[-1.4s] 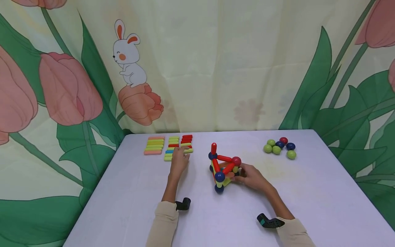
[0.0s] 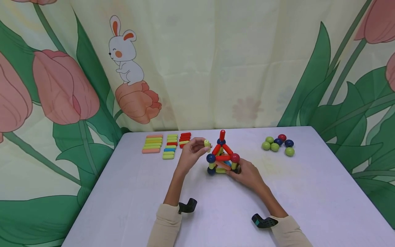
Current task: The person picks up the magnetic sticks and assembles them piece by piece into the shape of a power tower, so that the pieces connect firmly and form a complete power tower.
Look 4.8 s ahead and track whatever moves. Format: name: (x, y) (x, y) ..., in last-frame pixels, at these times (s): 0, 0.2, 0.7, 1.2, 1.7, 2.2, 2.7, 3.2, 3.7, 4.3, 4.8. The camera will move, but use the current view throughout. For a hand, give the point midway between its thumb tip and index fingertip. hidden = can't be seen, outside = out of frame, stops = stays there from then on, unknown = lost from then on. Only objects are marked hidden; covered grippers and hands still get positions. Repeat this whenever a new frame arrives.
short red magnetic stick: (222, 135) (222, 135) (222, 135) (224, 134) (230, 135) (230, 137) stops
short green magnetic stick: (168, 157) (168, 157) (168, 157) (168, 157) (171, 157) (176, 163) (196, 166) (217, 152) (220, 153) (220, 154) (228, 157)
left hand: (210, 145) (212, 146) (213, 148) (192, 147) (171, 158) (178, 165) (198, 169) (220, 154) (223, 155) (208, 144) (213, 153)
right hand: (233, 169) (232, 168) (232, 168) (233, 168) (231, 170) (231, 175) (225, 173) (224, 175) (224, 175) (226, 173) (263, 144)

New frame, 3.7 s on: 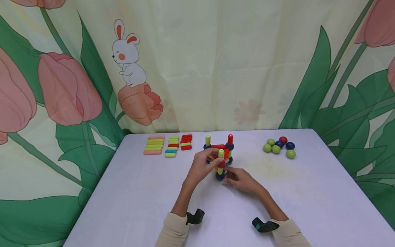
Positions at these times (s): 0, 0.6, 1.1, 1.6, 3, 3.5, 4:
short green magnetic stick: (208, 140) (207, 140) (208, 147) (208, 153) stops
short green magnetic stick: (221, 154) (221, 155) (229, 158) (231, 160) stops
green magnetic ball: (267, 148) (267, 148) (267, 148) hidden (240, 136) (226, 135) (224, 134)
left hand: (225, 156) (209, 146) (214, 155) (214, 159) (215, 161) stops
right hand: (225, 176) (227, 175) (265, 146) (266, 149) (241, 136) (229, 134) (227, 135)

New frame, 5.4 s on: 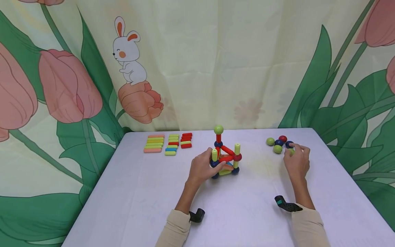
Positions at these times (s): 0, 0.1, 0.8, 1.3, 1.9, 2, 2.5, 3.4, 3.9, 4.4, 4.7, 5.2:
magnetic stick and ball tower: (225, 160) (226, 162) (226, 163) (226, 167) (226, 168) (226, 167) (225, 168) (225, 169) (224, 168) (224, 167) stops
short red magnetic stick: (218, 138) (218, 141) (216, 143) (215, 147) (215, 148) (215, 148) (215, 148) (213, 151) (211, 153) (211, 155) (211, 157) (213, 159)
short green magnetic stick: (214, 155) (218, 158) (219, 161) (224, 165) (225, 167) (225, 167) (225, 167) (228, 168) (230, 168) (234, 165) (236, 162) (239, 159)
short green magnetic stick: (237, 150) (239, 149) (238, 149) (239, 149) (238, 150) (238, 150) (238, 150) (237, 150) (235, 148) (231, 144) (228, 143) (226, 142)
green magnetic ball: (218, 130) (218, 132) (216, 134) (215, 138) (214, 140) (214, 140) (214, 140) (213, 143) (211, 144) (211, 146) (211, 148) (214, 149)
green magnetic ball: (290, 152) (290, 152) (288, 154) (286, 152) (272, 143) (267, 142) (249, 139) (239, 140) (235, 139) (231, 136) (229, 134) (226, 134)
left hand: (221, 162) (223, 165) (216, 148) (219, 153) (217, 152) (217, 152) (218, 155) (220, 158) (218, 159) (219, 160) (220, 159) (224, 159)
right hand: (293, 147) (294, 150) (291, 153) (291, 152) (274, 142) (269, 141) (252, 139) (243, 141) (269, 137) (282, 146) (279, 148) (272, 149)

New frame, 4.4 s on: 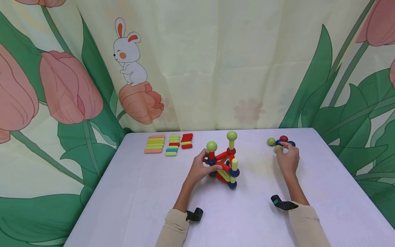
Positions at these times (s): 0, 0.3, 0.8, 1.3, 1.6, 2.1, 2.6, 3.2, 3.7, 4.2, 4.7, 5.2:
short red magnetic stick: (212, 156) (212, 157) (214, 159) (219, 160) (221, 161) (221, 164) (221, 161) (217, 154) (215, 151) stops
short green magnetic stick: (235, 165) (237, 163) (240, 160) (244, 155) (244, 156) (245, 156) (245, 156) (241, 156) (239, 156) (239, 158) (237, 163) (237, 162)
green magnetic ball: (212, 146) (212, 148) (214, 150) (220, 152) (220, 152) (222, 154) (221, 152) (217, 145) (216, 142) stops
green magnetic ball: (278, 149) (279, 149) (272, 151) (262, 147) (259, 142) (250, 143) (245, 148) (242, 147) (240, 147) (240, 149) (238, 154) (238, 153)
left hand: (220, 160) (221, 159) (224, 160) (229, 161) (224, 166) (222, 169) (222, 165) (218, 158) (191, 147) (158, 155) (153, 155) (154, 155)
right hand: (283, 146) (280, 148) (273, 150) (264, 145) (260, 142) (251, 143) (247, 149) (249, 143) (235, 143) (234, 144) (236, 147) (236, 147)

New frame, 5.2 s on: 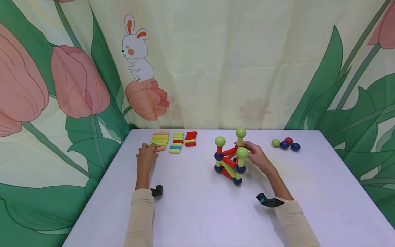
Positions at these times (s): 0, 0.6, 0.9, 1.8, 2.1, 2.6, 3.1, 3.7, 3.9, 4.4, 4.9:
short red magnetic stick: (219, 150) (217, 153) (215, 157) (214, 158) (214, 157) (214, 157) (215, 156) (220, 149) (222, 148) (225, 146) (225, 144)
short green magnetic stick: (239, 141) (235, 142) (230, 142) (228, 142) (229, 141) (229, 141) (233, 142) (242, 143) (245, 143) (249, 146) (250, 148)
green magnetic ball: (220, 141) (217, 144) (215, 148) (214, 149) (214, 149) (214, 149) (215, 147) (220, 140) (223, 139) (225, 137) (226, 135)
green magnetic ball: (241, 133) (236, 133) (230, 133) (229, 133) (229, 133) (229, 133) (233, 133) (244, 133) (247, 134) (251, 137) (252, 139)
long pink magnetic stick: (159, 149) (179, 136) (202, 142) (221, 142) (223, 146) (223, 146) (224, 147) (231, 144) (234, 144) (237, 145) (238, 144)
left hand: (159, 152) (181, 141) (205, 145) (219, 149) (219, 150) (218, 149) (205, 148) (165, 147) (160, 147) (157, 148) (160, 153)
right hand: (240, 146) (237, 146) (232, 146) (231, 144) (231, 144) (231, 146) (235, 146) (244, 147) (246, 148) (248, 152) (249, 154)

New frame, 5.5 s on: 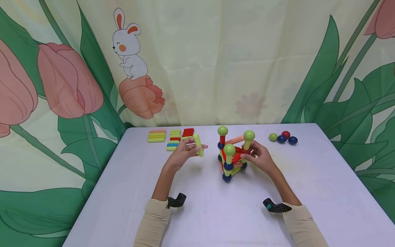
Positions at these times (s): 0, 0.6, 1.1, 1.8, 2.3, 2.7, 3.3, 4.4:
magnetic stick and ball tower: (233, 156) (233, 156) (233, 156) (233, 156) (232, 153) (231, 152) (228, 153) (223, 154)
short red magnetic stick: (222, 139) (223, 139) hidden hidden hidden (230, 133) stops
short green magnetic stick: (229, 160) (230, 160) (230, 160) (229, 160) (221, 152) (218, 150) (216, 148) (210, 145)
short green magnetic stick: (247, 145) (247, 145) (247, 145) (247, 145) (247, 147) (245, 150) (241, 153) (234, 155)
green magnetic ball: (222, 130) (223, 130) (223, 130) (223, 129) (228, 124) stops
green magnetic ball: (249, 136) (249, 136) (249, 136) (249, 135) (249, 139) (247, 141) (244, 144) (236, 146)
green magnetic ball: (230, 150) (231, 151) (231, 151) (231, 151) (222, 144) (218, 141) (215, 139) (210, 137)
long green magnetic stick: (199, 145) (221, 147) (224, 144) (225, 143) (226, 136) (225, 137) (224, 138) (220, 138)
long green magnetic stick: (156, 140) (156, 140) (156, 140) (156, 140) (156, 140) (156, 140) (157, 145) (203, 149)
left hand: (202, 145) (225, 149) (228, 148) (216, 144) (179, 141) (159, 143) (157, 146) (206, 150)
right hand: (245, 151) (245, 152) (245, 151) (246, 152) (243, 153) (241, 154) (237, 154) (231, 159)

